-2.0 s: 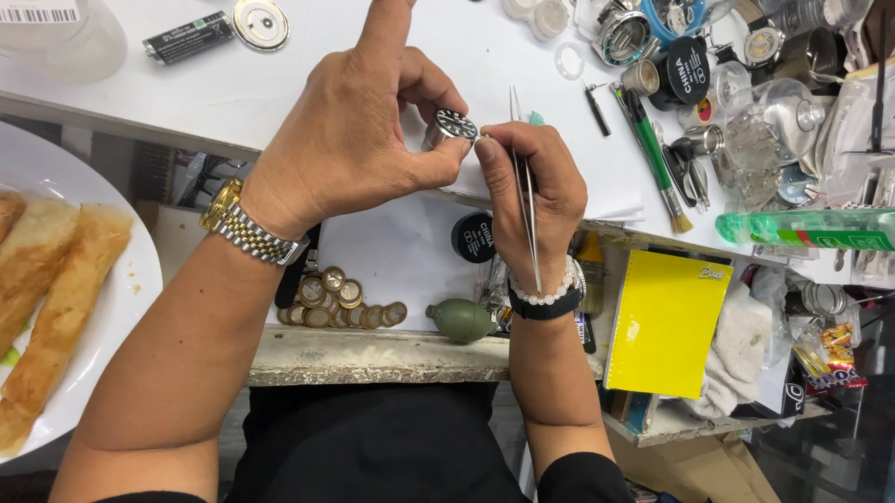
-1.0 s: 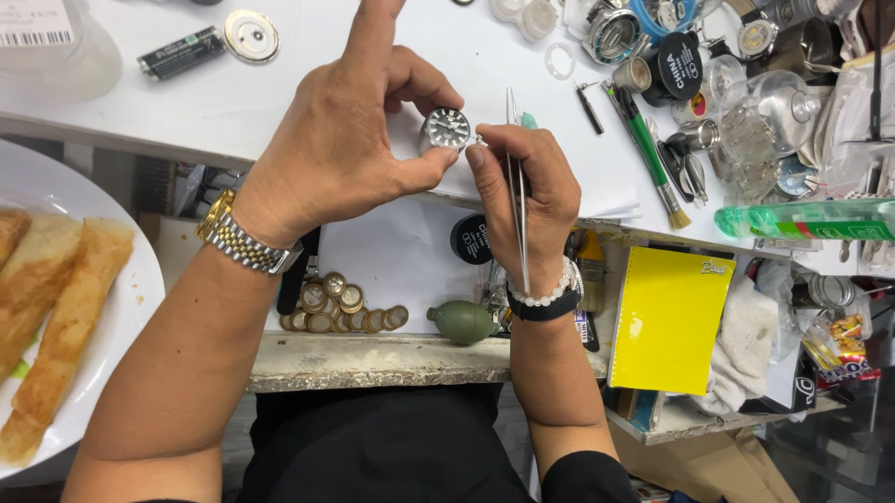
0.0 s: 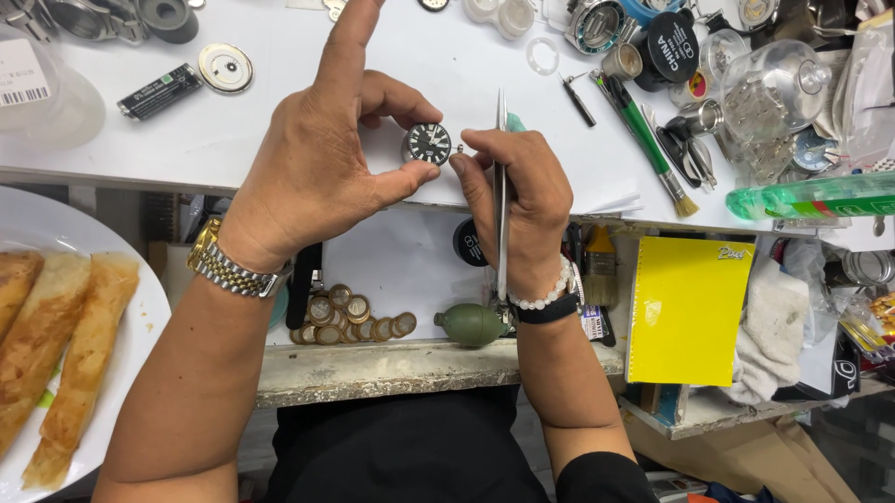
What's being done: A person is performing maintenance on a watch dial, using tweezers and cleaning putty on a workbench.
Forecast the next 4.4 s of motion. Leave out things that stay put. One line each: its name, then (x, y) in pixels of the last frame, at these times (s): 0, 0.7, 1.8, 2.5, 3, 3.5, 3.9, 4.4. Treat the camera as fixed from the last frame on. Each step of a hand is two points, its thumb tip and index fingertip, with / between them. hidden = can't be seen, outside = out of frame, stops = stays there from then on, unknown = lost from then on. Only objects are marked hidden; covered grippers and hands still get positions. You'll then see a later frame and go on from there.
steel tweezers: (502, 200) (504, 191) (505, 193) (504, 198) (506, 197) (523, 221) (493, 243) (492, 238)
left hand: (430, 173)/outside (440, 155)/outside (448, 165)/outside (440, 172)/(394, 2) (439, 171)/(396, 5) (444, 180)/outside (440, 175)/outside (446, 175)/outside
right hand: (459, 155)/(466, 137) (463, 148)/(469, 130) (464, 151)/(470, 134) (463, 155)/(469, 142) (463, 157)/(472, 140) (496, 186)/(544, 145) (463, 194)/(465, 177) (461, 188)/(462, 170)

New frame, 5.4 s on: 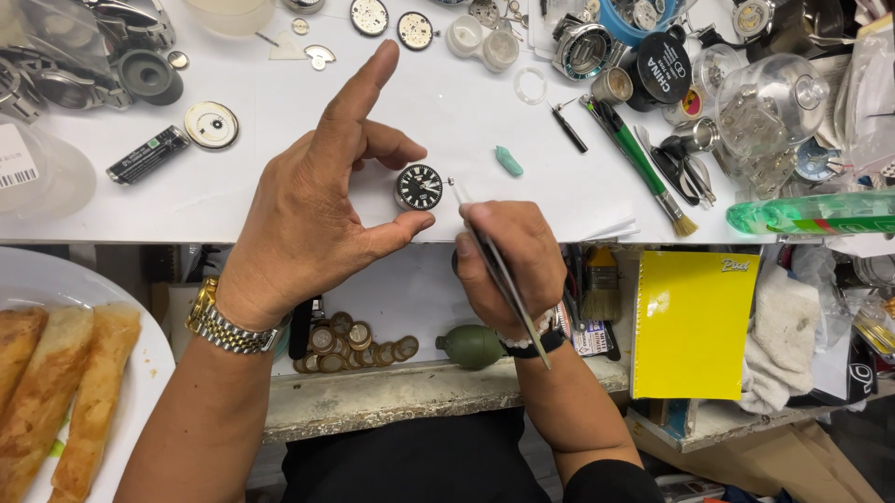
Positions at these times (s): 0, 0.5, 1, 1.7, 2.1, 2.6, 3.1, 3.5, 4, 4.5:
black watch dial with movement: (420, 187) (415, 208) (413, 202) (412, 205) (412, 208) (413, 209) (414, 207) (415, 210) (414, 211) (414, 201)
steel tweezers: (501, 277) (522, 251) (517, 242) (514, 242) (515, 244) (517, 246) stops
left hand: (426, 221)/(381, 57) (429, 243)/(350, 35) (430, 242)/(347, 42) (428, 246)/(345, 43) (429, 247)/(349, 39) (429, 247)/(352, 37) (428, 243)/(358, 41) (429, 244)/(362, 41) (426, 243)/(363, 44) (427, 226)/(362, 45)
right hand: (466, 235)/(479, 214) (460, 210)/(458, 188) (449, 202)/(451, 193) (452, 200)/(446, 196) (451, 204)/(447, 196) (450, 205)/(449, 196) (451, 211)/(451, 199) (454, 209)/(451, 210) (453, 204)/(451, 217) (472, 210)/(478, 175)

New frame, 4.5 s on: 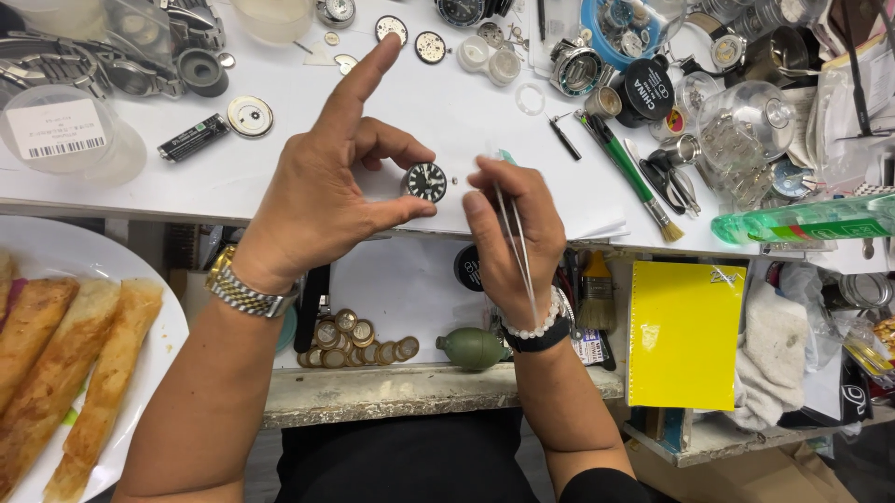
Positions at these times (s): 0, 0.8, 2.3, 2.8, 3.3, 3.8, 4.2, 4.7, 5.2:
black watch dial with movement: (425, 183) (430, 176) (437, 173) (434, 173) (435, 175) (435, 175) (436, 178) (433, 172) (431, 165)
steel tweezers: (515, 235) (493, 258) (493, 259) (494, 256) (495, 245) (497, 237) (494, 235) (490, 229) (491, 222)
left hand: (435, 209)/(388, 43) (442, 210)/(408, 62) (443, 205)/(407, 60) (438, 200)/(395, 54) (442, 211)/(401, 51) (442, 212)/(404, 56) (434, 201)/(407, 57) (432, 194)/(384, 49) (435, 187)/(378, 53)
right hand: (476, 194)/(483, 164) (467, 223)/(479, 202) (465, 226)/(479, 207) (468, 225)/(482, 203) (471, 225)/(486, 206) (457, 207)/(471, 187) (459, 202)/(467, 187) (453, 196)/(463, 183) (455, 188)/(465, 175)

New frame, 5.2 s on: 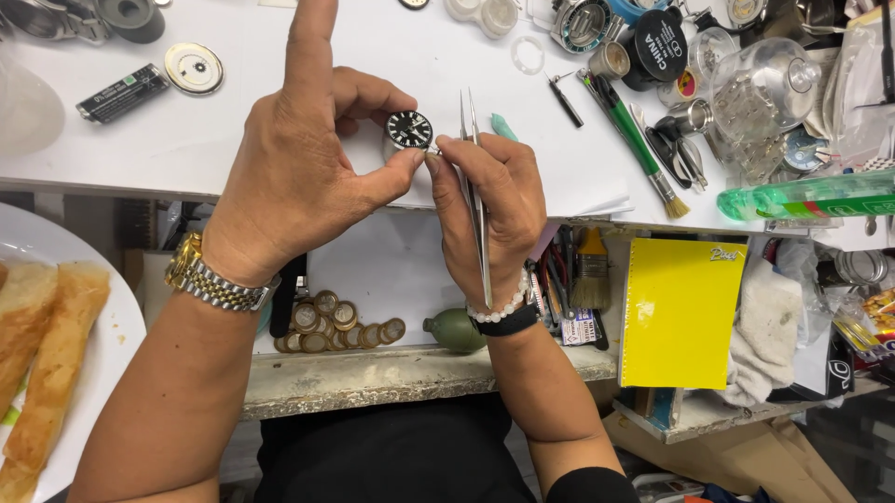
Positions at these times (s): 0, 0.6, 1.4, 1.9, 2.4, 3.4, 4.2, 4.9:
left hand: (414, 157)/outside (413, 136)/(366, 52) (422, 156)/(367, 69) (426, 175)/outside (425, 179)/outside (423, 176)/outside (421, 180)/outside (424, 160)/(361, 7)

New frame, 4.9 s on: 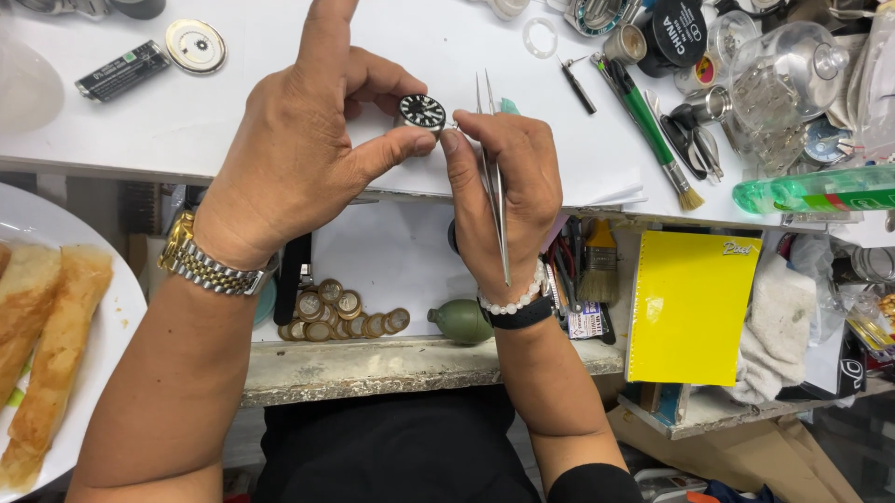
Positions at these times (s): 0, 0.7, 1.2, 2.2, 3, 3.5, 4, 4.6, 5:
steel tweezers: (495, 179) (495, 173) (494, 174) (494, 175) (492, 185) (494, 186) (502, 190) (496, 227) (486, 223)
left hand: (433, 143)/outside (436, 131)/(392, 51) (434, 131)/(394, 49) (434, 132)/(395, 61) (436, 158)/outside (432, 157)/outside (433, 168)/outside (418, 155)/outside (410, 147)/outside
right hand: (453, 134)/(459, 120) (459, 126)/(459, 117) (459, 125)/(459, 120) (459, 126)/(458, 122) (455, 140)/(459, 127) (455, 145)/(460, 127) (469, 157)/(482, 124) (460, 198)/(477, 163) (454, 198)/(463, 170)

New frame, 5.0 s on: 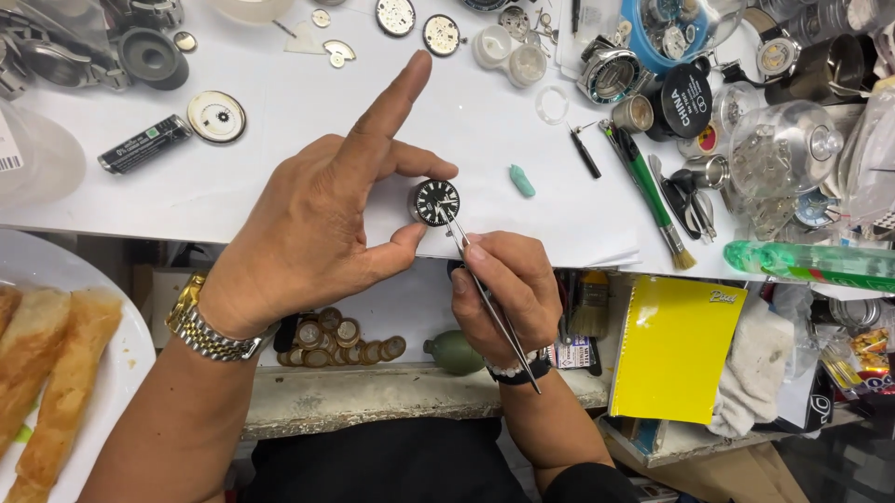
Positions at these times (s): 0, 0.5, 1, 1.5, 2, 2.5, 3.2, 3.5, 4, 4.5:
black watch dial with movement: (436, 203) (438, 201) (438, 201) (437, 202) (437, 201) (435, 204) (438, 206) (438, 207) (440, 211) (442, 226)
steel tweezers: (492, 305) (481, 296) (482, 296) (479, 295) (481, 296) (479, 298) (480, 302) (480, 302) (526, 292) (509, 276)
left hand: (423, 227)/(419, 74) (422, 221)/(425, 75) (424, 223)/(427, 77) (424, 224)/(429, 77) (428, 223)/(425, 75) (429, 227)/(422, 77) (429, 230)/(425, 81) (429, 230)/(426, 80) (435, 241)/(428, 84) (445, 250)/(417, 93)
right hand: (462, 275)/(473, 254) (453, 261)/(464, 245) (454, 259)/(461, 244) (457, 257)/(460, 243) (457, 255)/(458, 244) (455, 252)/(457, 246) (457, 253)/(456, 248) (456, 257)/(458, 245) (503, 264)/(508, 232) (471, 233)/(481, 221)

